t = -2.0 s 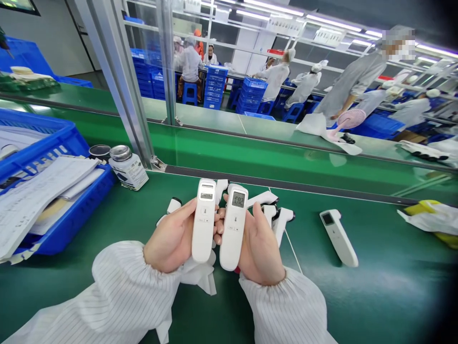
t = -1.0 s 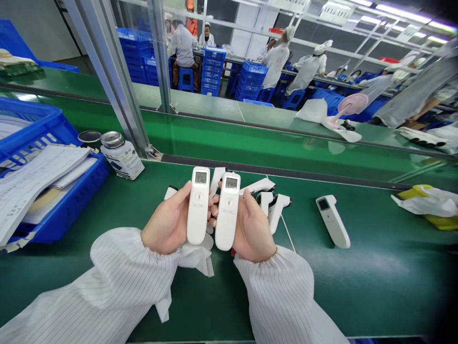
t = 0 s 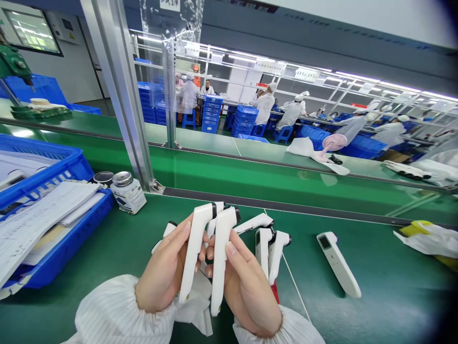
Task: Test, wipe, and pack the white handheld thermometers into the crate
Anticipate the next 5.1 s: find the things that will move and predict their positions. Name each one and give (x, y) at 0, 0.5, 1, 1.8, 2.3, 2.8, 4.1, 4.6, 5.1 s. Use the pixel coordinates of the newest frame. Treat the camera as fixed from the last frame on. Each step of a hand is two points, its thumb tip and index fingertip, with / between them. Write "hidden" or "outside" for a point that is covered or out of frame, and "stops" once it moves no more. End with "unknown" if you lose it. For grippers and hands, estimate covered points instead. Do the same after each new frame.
white handheld thermometer: (195, 250) (171, 230) (188, 245) (197, 249) (199, 244) (199, 245) (194, 259) (196, 252) (198, 249)
white handheld thermometer: (221, 258) (192, 284) (216, 262) (222, 254) (234, 254) (231, 251) (227, 259) (226, 257) (229, 249)
left hand: (194, 221)/(207, 216) (181, 210)/(180, 202) (174, 211)/(203, 222) (198, 224)/(212, 228) (196, 224)/(216, 229) (194, 221)/(221, 233) (197, 226)/(207, 260) (203, 229)/(217, 243) (200, 229)/(217, 234)
right hand: (227, 241)/(216, 229) (195, 264)/(190, 244) (224, 240)/(208, 237) (228, 236)/(214, 227) (240, 231)/(231, 234) (250, 230)/(223, 236) (227, 256)/(249, 214) (230, 236)/(224, 219) (234, 230)/(219, 231)

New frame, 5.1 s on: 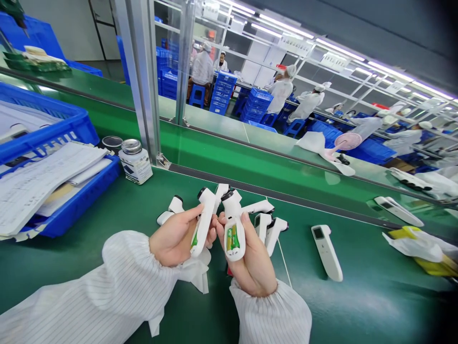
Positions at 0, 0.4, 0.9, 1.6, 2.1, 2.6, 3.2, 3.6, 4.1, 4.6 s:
white handheld thermometer: (203, 222) (200, 225) (200, 246) (198, 255) (200, 256) (197, 247) (199, 249) (204, 301) (234, 304) (218, 280)
white handheld thermometer: (233, 226) (230, 235) (235, 249) (237, 256) (237, 257) (235, 253) (246, 265) (268, 307) (285, 318) outside
left hand: (207, 205)/(223, 211) (210, 203)/(217, 210) (210, 215)/(222, 210) (215, 230)/(217, 223) (217, 243)/(222, 228) (226, 226)/(220, 216) (207, 218)/(205, 208) (216, 259)/(219, 249) (233, 276)/(240, 277) (211, 256)/(211, 240)
right hand: (240, 209)/(226, 208) (237, 220)/(246, 197) (243, 224)/(245, 200) (248, 225)/(238, 208) (246, 225)/(234, 213) (250, 214)/(229, 207) (263, 231)/(250, 226) (282, 269)/(281, 270) (298, 290)/(298, 285) outside

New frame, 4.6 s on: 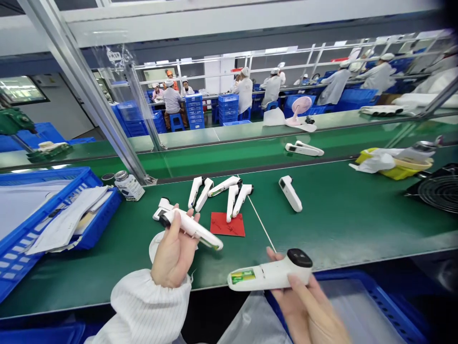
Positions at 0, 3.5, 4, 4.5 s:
white handheld thermometer: (302, 150) (302, 150) (245, 160) (225, 157)
white handheld thermometer: (309, 147) (309, 147) (250, 154) (230, 168)
left hand: (179, 213)/(180, 207) (205, 203)/(206, 193) unknown
right hand: (289, 268)/(286, 251) (267, 171)/(268, 163) (245, 157)/(247, 158) (220, 154)/(219, 161)

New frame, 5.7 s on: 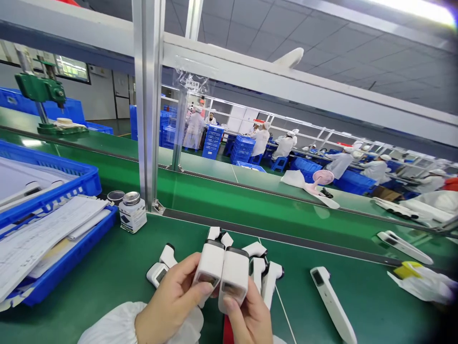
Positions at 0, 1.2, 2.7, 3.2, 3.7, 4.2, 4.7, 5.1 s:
white handheld thermometer: (209, 269) (200, 281) (202, 282) (204, 284) (201, 287) (199, 291) (197, 289) (197, 288)
white handheld thermometer: (234, 277) (226, 289) (228, 291) (233, 293) (232, 290) (226, 295) (221, 291) (222, 292)
left hand: (213, 280)/(219, 273) (199, 254)/(219, 269) (199, 254)/(220, 267) (203, 256)/(222, 272) (205, 258)/(214, 267) (199, 255)/(209, 271) (196, 254)/(209, 273) (204, 270)/(209, 274)
right hand: (224, 290)/(221, 269) (245, 265)/(216, 266) (242, 266)/(220, 270) (246, 269)/(219, 270) (238, 270)/(222, 265) (228, 275)/(218, 267) (227, 273)/(215, 277) (228, 273)/(215, 277)

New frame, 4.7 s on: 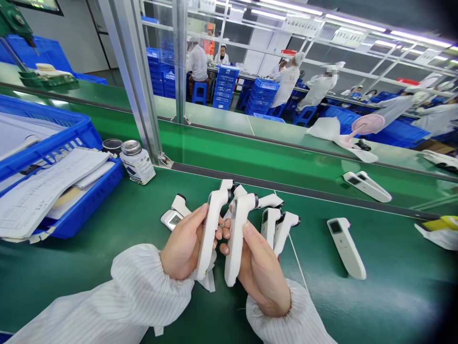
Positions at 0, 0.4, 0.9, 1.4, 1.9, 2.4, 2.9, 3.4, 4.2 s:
white handheld thermometer: (238, 238) (239, 239) (238, 239) (238, 238) (251, 239) (245, 237) (241, 234) (239, 239) (243, 234)
left hand: (208, 203)/(223, 220) (217, 217)/(223, 221) (203, 199)/(224, 219) (207, 202)/(227, 217) (212, 204)/(234, 212) (211, 205)/(233, 215) (211, 204)/(225, 220) (209, 203)/(224, 236) (218, 213)/(225, 205)
right hand: (243, 221)/(229, 224) (245, 221)/(229, 224) (245, 221)/(230, 222) (245, 220)/(230, 215) (251, 223)/(247, 217) (265, 217)/(238, 226) (251, 226)/(247, 202) (240, 238)/(260, 203) (253, 219)/(240, 209)

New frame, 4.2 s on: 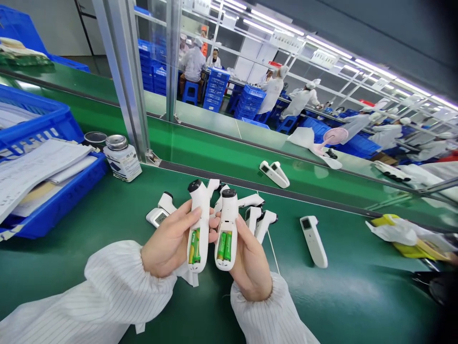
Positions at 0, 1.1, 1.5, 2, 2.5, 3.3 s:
white handheld thermometer: (199, 226) (202, 228) (202, 232) (203, 234) (201, 238) (186, 254)
white handheld thermometer: (227, 229) (228, 233) (230, 235) (232, 235) (230, 243) (255, 331)
left hand: (204, 209)/(211, 203) (195, 194)/(218, 192) (194, 199)/(214, 190) (203, 201)/(219, 196) (201, 226)/(210, 215) (172, 242)/(174, 216)
right hand: (236, 215)/(224, 206) (250, 212)/(224, 216) (252, 212)/(226, 215) (245, 211)/(225, 214) (226, 226)/(231, 220) (274, 341)/(276, 304)

